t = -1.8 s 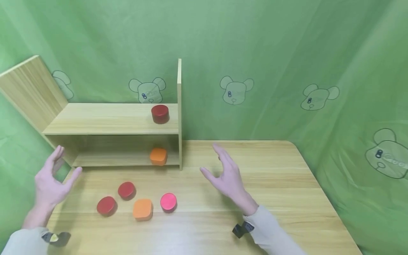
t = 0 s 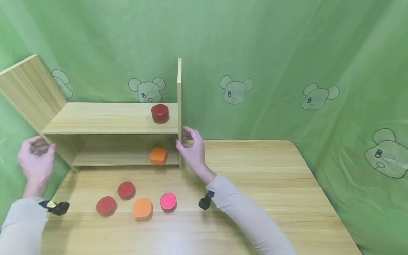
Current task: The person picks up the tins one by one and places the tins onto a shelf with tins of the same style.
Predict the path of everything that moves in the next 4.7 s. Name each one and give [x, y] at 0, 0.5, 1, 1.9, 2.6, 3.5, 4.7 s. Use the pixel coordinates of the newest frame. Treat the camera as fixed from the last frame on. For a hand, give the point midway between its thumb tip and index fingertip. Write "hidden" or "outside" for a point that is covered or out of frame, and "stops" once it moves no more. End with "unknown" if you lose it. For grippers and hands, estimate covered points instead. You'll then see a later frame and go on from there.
wooden two-tier shelf: [115, 125] [119, 126] [128, 127] [145, 129] [163, 129] [180, 129] [196, 128]
left hand: [62, 140] [65, 140] [75, 142] [93, 144] [110, 144] [127, 143] [145, 143]
right hand: [190, 134] [193, 134] [202, 135] [220, 140] [237, 141] [252, 141] [269, 141]

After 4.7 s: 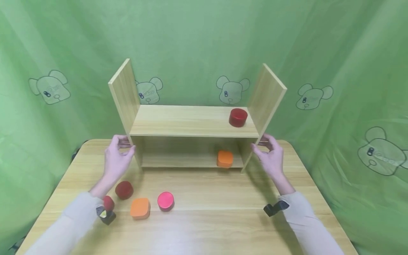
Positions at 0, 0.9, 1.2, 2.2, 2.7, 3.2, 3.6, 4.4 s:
round red tin: [166, 201] [166, 201] [166, 201] [166, 201] [170, 197] [182, 187] [194, 176] [210, 159]
left hand: [143, 142] [162, 170] [172, 185] [178, 199] [183, 195] [194, 186] [205, 176] [222, 158]

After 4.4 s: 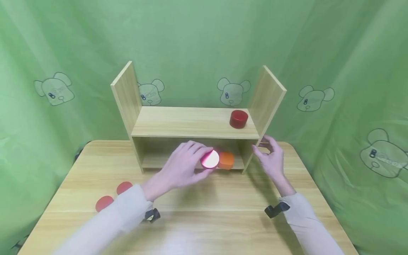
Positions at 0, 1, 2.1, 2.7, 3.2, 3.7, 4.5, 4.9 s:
round red tin: [210, 159] [218, 125] [218, 118] stops
left hand: [222, 159] [230, 124] [230, 116] [220, 120] [202, 127] [185, 139] [172, 177] [170, 194]

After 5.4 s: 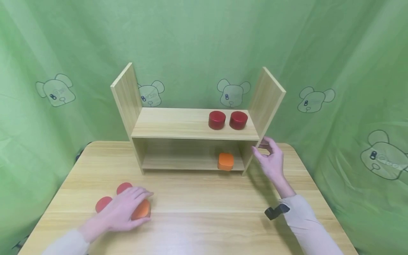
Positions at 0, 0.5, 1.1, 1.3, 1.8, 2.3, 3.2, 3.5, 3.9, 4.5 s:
square orange tin: [142, 210] [141, 209] [143, 209] [147, 208] [158, 203] [170, 195] [191, 183] [196, 177] [199, 171] [205, 166]
left hand: [162, 204] [156, 208] [158, 208] [162, 206] [172, 202] [184, 195] [204, 182] [209, 176] [212, 171] [218, 165]

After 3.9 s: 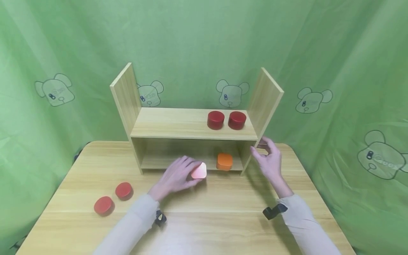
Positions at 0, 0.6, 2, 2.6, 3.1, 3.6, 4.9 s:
square orange tin: [198, 171] [204, 165] [207, 161] stops
left hand: [211, 171] [217, 165] [219, 159] [209, 163] [200, 168] [182, 175] [139, 186]

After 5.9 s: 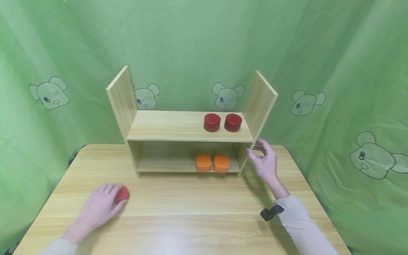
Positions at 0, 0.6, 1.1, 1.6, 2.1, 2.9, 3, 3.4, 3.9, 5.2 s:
round red tin: [121, 194] [123, 193] [128, 189] [135, 183] [144, 176] [159, 162] [160, 158] [166, 150] [171, 140] [189, 124]
left hand: [136, 191] [137, 191] [142, 187] [150, 181] [158, 175] [173, 160] [174, 157] [179, 148] [185, 139] [203, 123]

